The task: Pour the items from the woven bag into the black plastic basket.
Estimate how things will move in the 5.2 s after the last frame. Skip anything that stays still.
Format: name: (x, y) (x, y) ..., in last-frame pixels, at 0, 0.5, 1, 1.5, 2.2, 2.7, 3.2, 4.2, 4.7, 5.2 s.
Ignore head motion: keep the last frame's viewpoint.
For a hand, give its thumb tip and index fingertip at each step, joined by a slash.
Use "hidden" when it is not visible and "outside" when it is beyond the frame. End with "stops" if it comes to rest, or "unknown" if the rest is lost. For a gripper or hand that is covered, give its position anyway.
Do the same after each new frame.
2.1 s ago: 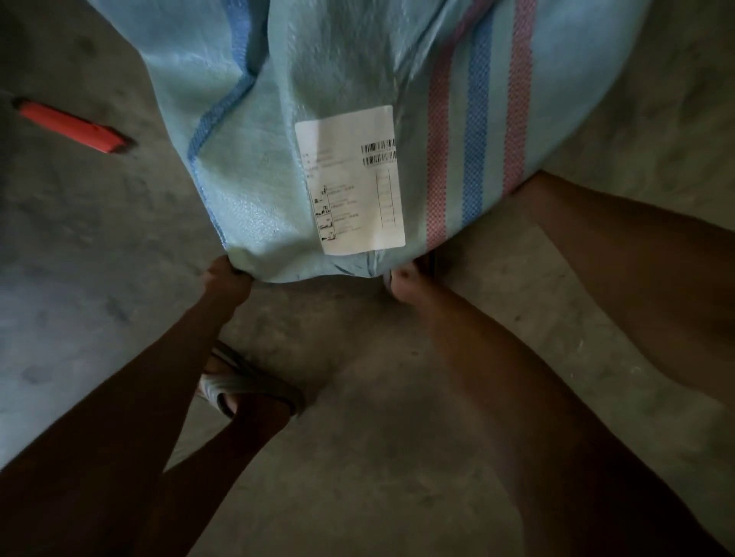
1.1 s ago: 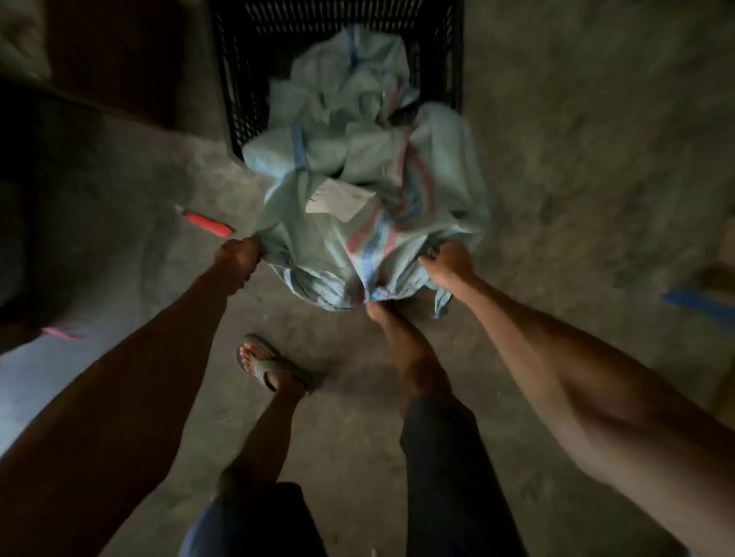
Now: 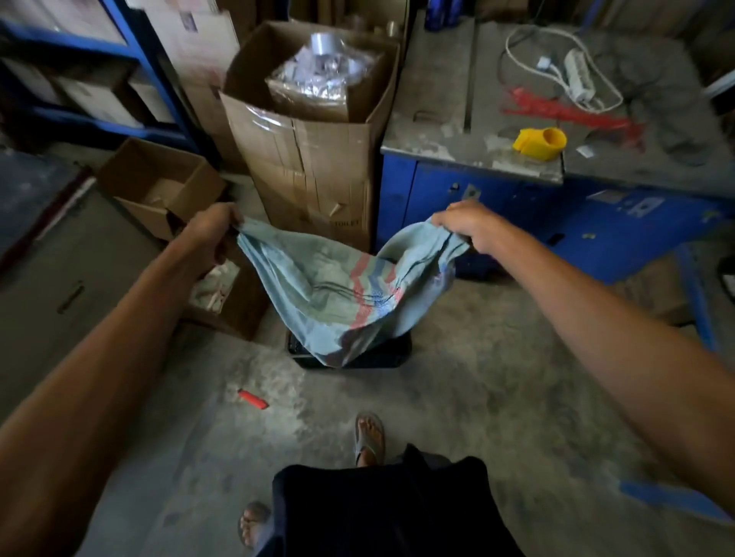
light blue striped woven bag: (350, 289) (363, 208) (360, 198) (326, 177) (321, 182) (354, 178) (417, 156) (399, 170) (440, 171) (430, 153)
left hand: (239, 225)/(231, 228) outside/(180, 4) outside (330, 39)/outside (312, 15)/(319, 35) (328, 17)/(331, 24) (352, 223)/(310, 99) (376, 78)/(394, 95) (402, 208)/(357, 53) (383, 95)/(380, 94)
right hand: (432, 223)/(442, 223) (512, 25)/(515, 22) (489, 100)/(476, 12) outside (372, 32)/(365, 31) (364, 180)/(408, 137) (404, 105)/(452, 90) (420, 184)/(474, 129) (455, 90)/(456, 15) (484, 186)/(531, 83)

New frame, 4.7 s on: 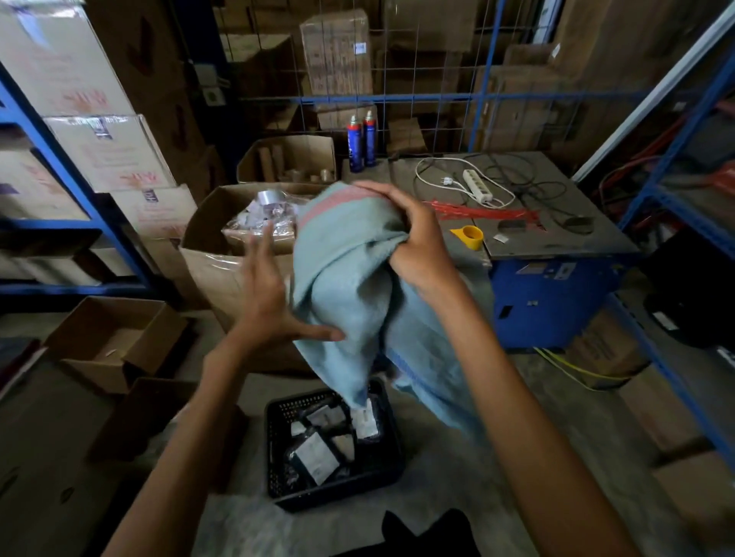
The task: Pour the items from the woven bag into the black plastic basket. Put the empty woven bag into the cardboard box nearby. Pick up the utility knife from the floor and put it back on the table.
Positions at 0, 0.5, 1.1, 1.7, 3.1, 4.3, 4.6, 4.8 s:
light blue striped woven bag: (373, 293) (365, 278) (319, 302) (95, 354) (164, 426) hidden hidden hidden
left hand: (349, 328)/(290, 219) (317, 243)/(315, 240) (239, 314)/(142, 291) (11, 404)/(1, 370) (167, 427)/(145, 439) outside outside outside
right hand: (369, 234)/(356, 190) (411, 298)/(427, 215) (351, 308)/(328, 250) (10, 395)/(19, 288) (180, 437)/(189, 438) outside outside outside

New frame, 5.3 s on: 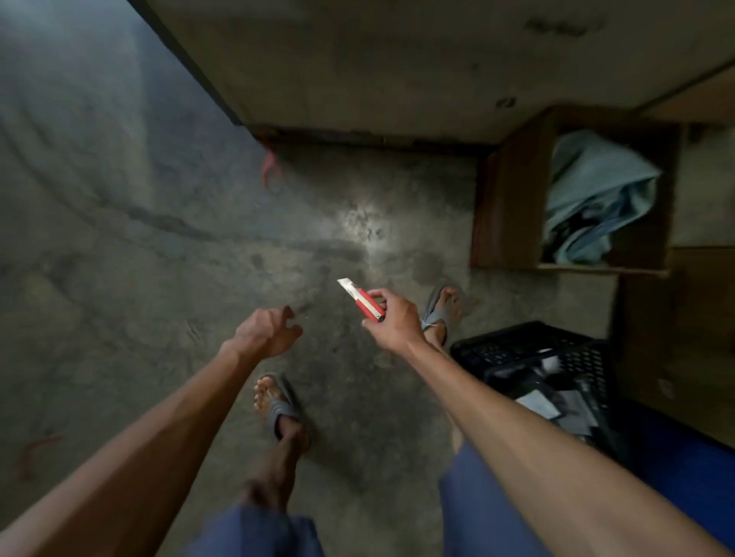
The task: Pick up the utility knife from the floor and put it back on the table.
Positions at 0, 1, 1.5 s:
red utility knife: (364, 301) outside outside
left hand: (298, 326)/(292, 316) outside outside
right hand: (365, 323)/(367, 300) outside outside

